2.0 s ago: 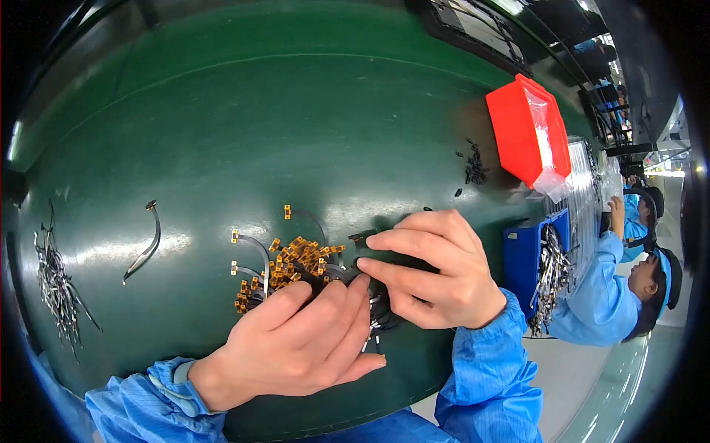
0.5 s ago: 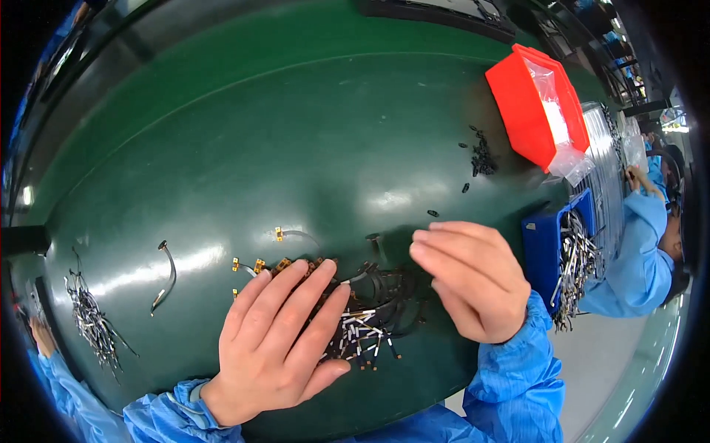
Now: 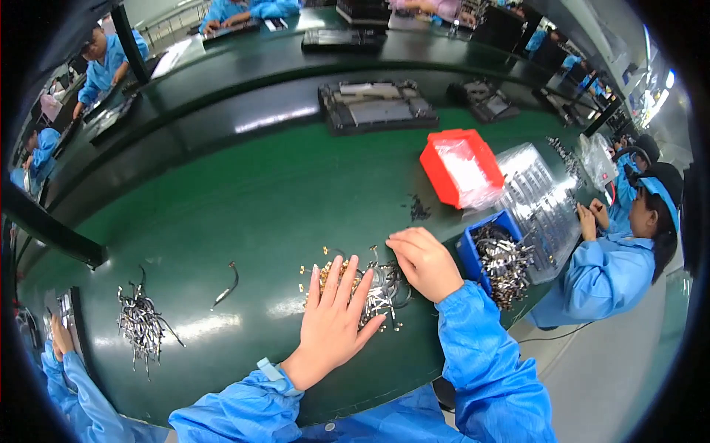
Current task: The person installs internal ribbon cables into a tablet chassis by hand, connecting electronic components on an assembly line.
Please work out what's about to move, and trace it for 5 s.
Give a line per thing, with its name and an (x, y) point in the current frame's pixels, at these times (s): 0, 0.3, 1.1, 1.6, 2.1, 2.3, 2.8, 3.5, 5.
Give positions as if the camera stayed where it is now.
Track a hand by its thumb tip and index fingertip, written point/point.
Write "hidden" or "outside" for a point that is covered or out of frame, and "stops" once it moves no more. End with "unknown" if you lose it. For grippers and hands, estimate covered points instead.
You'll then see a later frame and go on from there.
open black tablet chassis: (377, 106) (377, 106) (361, 117) (313, 122) (296, 132) (258, 205) (278, 328) stops
black and silver ribbon cable: (231, 287) (231, 287) (234, 285) hidden hidden hidden hidden (248, 347) (245, 349)
left hand: (381, 318)/(369, 271) (391, 290)/(374, 249) (237, 301)/(230, 299) (207, 240)/(216, 235) (233, 162)/(238, 162) (230, 336)/(237, 331) (250, 425)/(256, 425) (242, 404)/(225, 387) (292, 391)/(269, 377)
right hand: (398, 256)/(393, 243) (386, 218)/(384, 202) (392, 114)/(412, 113) (347, 121)/(368, 113) (336, 102)/(348, 102) (282, 135)/(283, 130) (259, 294)/(237, 284) (249, 349)/(248, 342) (249, 347)/(246, 341)

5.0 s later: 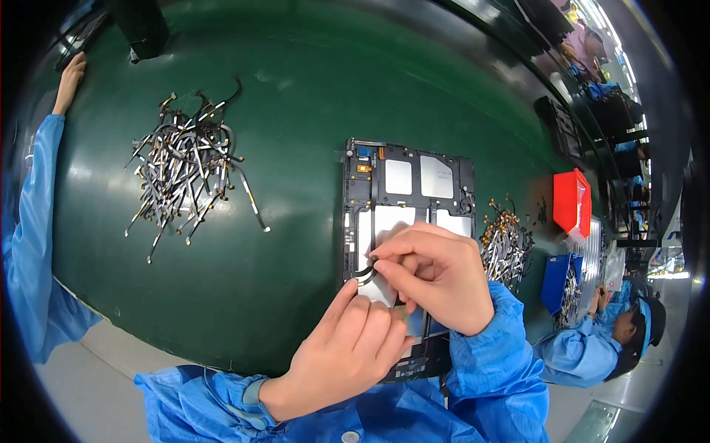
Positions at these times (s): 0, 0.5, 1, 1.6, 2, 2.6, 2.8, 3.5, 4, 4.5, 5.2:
open black tablet chassis: (408, 255) (408, 255) (408, 255) (408, 255) (408, 255) (408, 255) (408, 255) (424, 257) (432, 82) outside outside
black and silver ribbon cable: (371, 268) (373, 251) (372, 250) (372, 249) (372, 249) (374, 249) (372, 248) (375, 236) hidden hidden hidden
black and silver ribbon cable: hidden hidden hidden hidden hidden hidden hidden hidden (265, 223) (304, 281) (323, 274)
black and silver ribbon cable: hidden hidden hidden hidden hidden hidden hidden hidden hidden (290, 239) (308, 239)
left hand: (401, 340)/(383, 316) (404, 333)/(372, 305) (409, 334)/(368, 308) (408, 333)/(366, 309) (409, 334)/(367, 308) (356, 342)/(330, 301) (357, 332)/(337, 297) (370, 339)/(345, 264) (322, 305)/(315, 252) (299, 343)/(294, 306) (327, 331)/(338, 310)
right hand: (381, 268)/(380, 259) (386, 245)/(383, 227) (382, 239)/(380, 229) (379, 222)/(379, 210) (383, 216)/(385, 194) (400, 291)/(386, 252) (398, 306)/(378, 274) (473, 285)/(496, 230) (477, 89)/(487, 73) (363, 167)/(334, 159) (327, 230)/(323, 220)

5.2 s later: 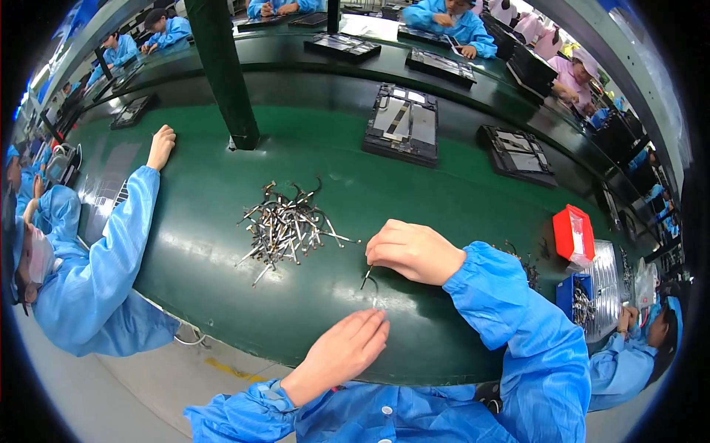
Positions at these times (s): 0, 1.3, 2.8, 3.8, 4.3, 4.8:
open black tablet chassis: (519, 154) (519, 154) (519, 154) (475, 128) (464, 203) (434, 300)
black and silver ribbon cable: (375, 307) (483, 357) (436, 248) (434, 234) (315, 278) (375, 270)
black and silver ribbon cable: (368, 272) (364, 254) stops
left hand: (377, 348)/(386, 329) (473, 372)/(484, 355) (427, 273)/(434, 263) (427, 258)/(432, 249) (325, 297)/(330, 282) (377, 295)/(383, 288)
right hand: (379, 269)/(377, 262) (495, 369)/(504, 357) (562, 182)/(566, 176) (496, 129)/(505, 127) (522, 181)/(514, 154) (467, 247)/(452, 218)

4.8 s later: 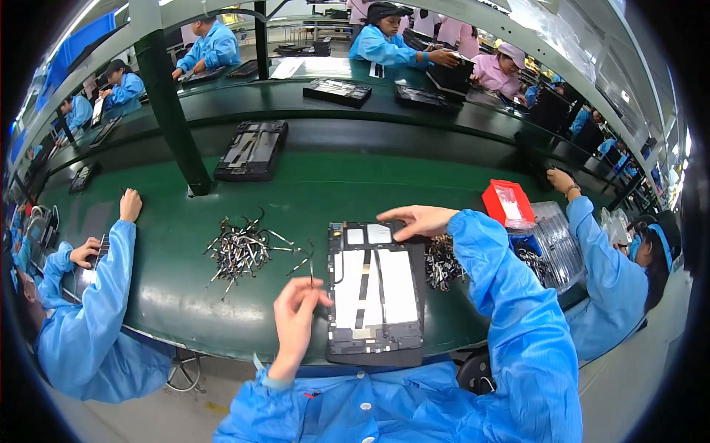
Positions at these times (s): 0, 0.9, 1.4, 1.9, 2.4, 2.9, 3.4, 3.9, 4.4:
black and silver ribbon cable: (312, 271) (342, 233) (349, 289) (346, 284) (344, 285) (343, 286) (343, 287) (345, 276) (345, 275)
left hand: (315, 290)/(320, 283) (342, 246)/(347, 243) (339, 330)/(342, 324) (324, 314)/(326, 296) (321, 306)/(325, 295) (321, 307)/(326, 298) (354, 318)/(353, 310) (354, 308)/(349, 304) (355, 316)/(349, 300)
right hand: (394, 239)/(378, 219) (414, 274)/(418, 238) (351, 291)/(346, 278) (349, 279)/(348, 275) (346, 280)/(346, 277) (345, 282)/(343, 277) (348, 282)/(344, 277) (350, 275)/(346, 265) (345, 262)/(347, 257)

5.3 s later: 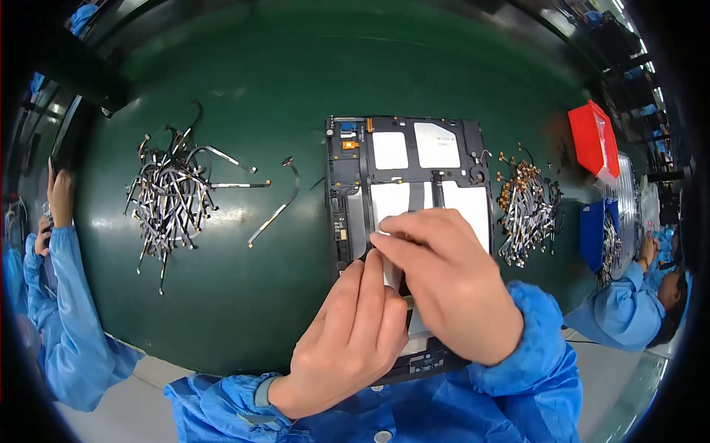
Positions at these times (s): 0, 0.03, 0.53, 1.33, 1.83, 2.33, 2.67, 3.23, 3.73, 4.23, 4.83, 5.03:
left hand: (386, 300)/(374, 294) (388, 299)/(376, 293) (385, 317)/(379, 302) (312, 298)/(333, 256) (311, 297)/(329, 259) (299, 288)/(333, 253) (308, 285)/(327, 261) (316, 289)/(336, 266) (312, 293)/(336, 269) (314, 290)/(334, 269) (310, 296)/(335, 272) (304, 305)/(333, 278)
right hand: (398, 248)/(381, 220) (402, 264)/(383, 238) (398, 283)/(376, 248) (481, 316)/(471, 299) (476, 313)/(466, 298) (484, 312)/(474, 296) (468, 311)/(460, 293) (462, 301)/(452, 285) unknown

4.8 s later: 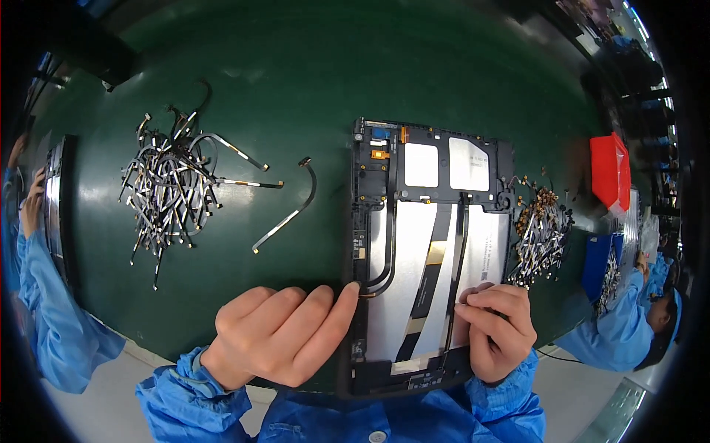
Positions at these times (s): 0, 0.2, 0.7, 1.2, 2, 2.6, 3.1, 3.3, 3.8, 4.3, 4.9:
open black tablet chassis: (430, 255) (429, 256) (413, 257) (413, 256) (403, 252) (413, 245) (404, 246) (390, 272) (429, 252) (462, 66) outside
black and silver ribbon cable: (393, 253) (393, 253) (393, 249) (392, 257) (392, 242) (399, 240) (388, 241) (379, 240) (379, 240) hidden hidden
black and silver ribbon cable: (295, 213) (295, 213) (295, 213) (295, 213) (295, 213) (295, 213) (295, 213) (295, 213) (295, 213) (289, 214) (360, 279)
left hand: (315, 306)/(344, 286) (308, 315)/(343, 293) (310, 313)/(320, 303) (324, 307)/(340, 287) (325, 300)/(328, 282) (331, 311)/(338, 289) (325, 308)/(331, 287) (309, 289)/(312, 273) (379, 366)/(341, 316) (298, 279)/(278, 236) (350, 257)/(349, 236)
right hand: (467, 319)/(459, 306) (481, 338)/(468, 317) (385, 295)/(361, 280) (398, 289)/(382, 270) (391, 297)/(374, 278) (411, 305)/(387, 282) (394, 311)/(378, 292) (410, 311)/(387, 291) (473, 344)/(516, 298) (553, 144)/(538, 112) outside

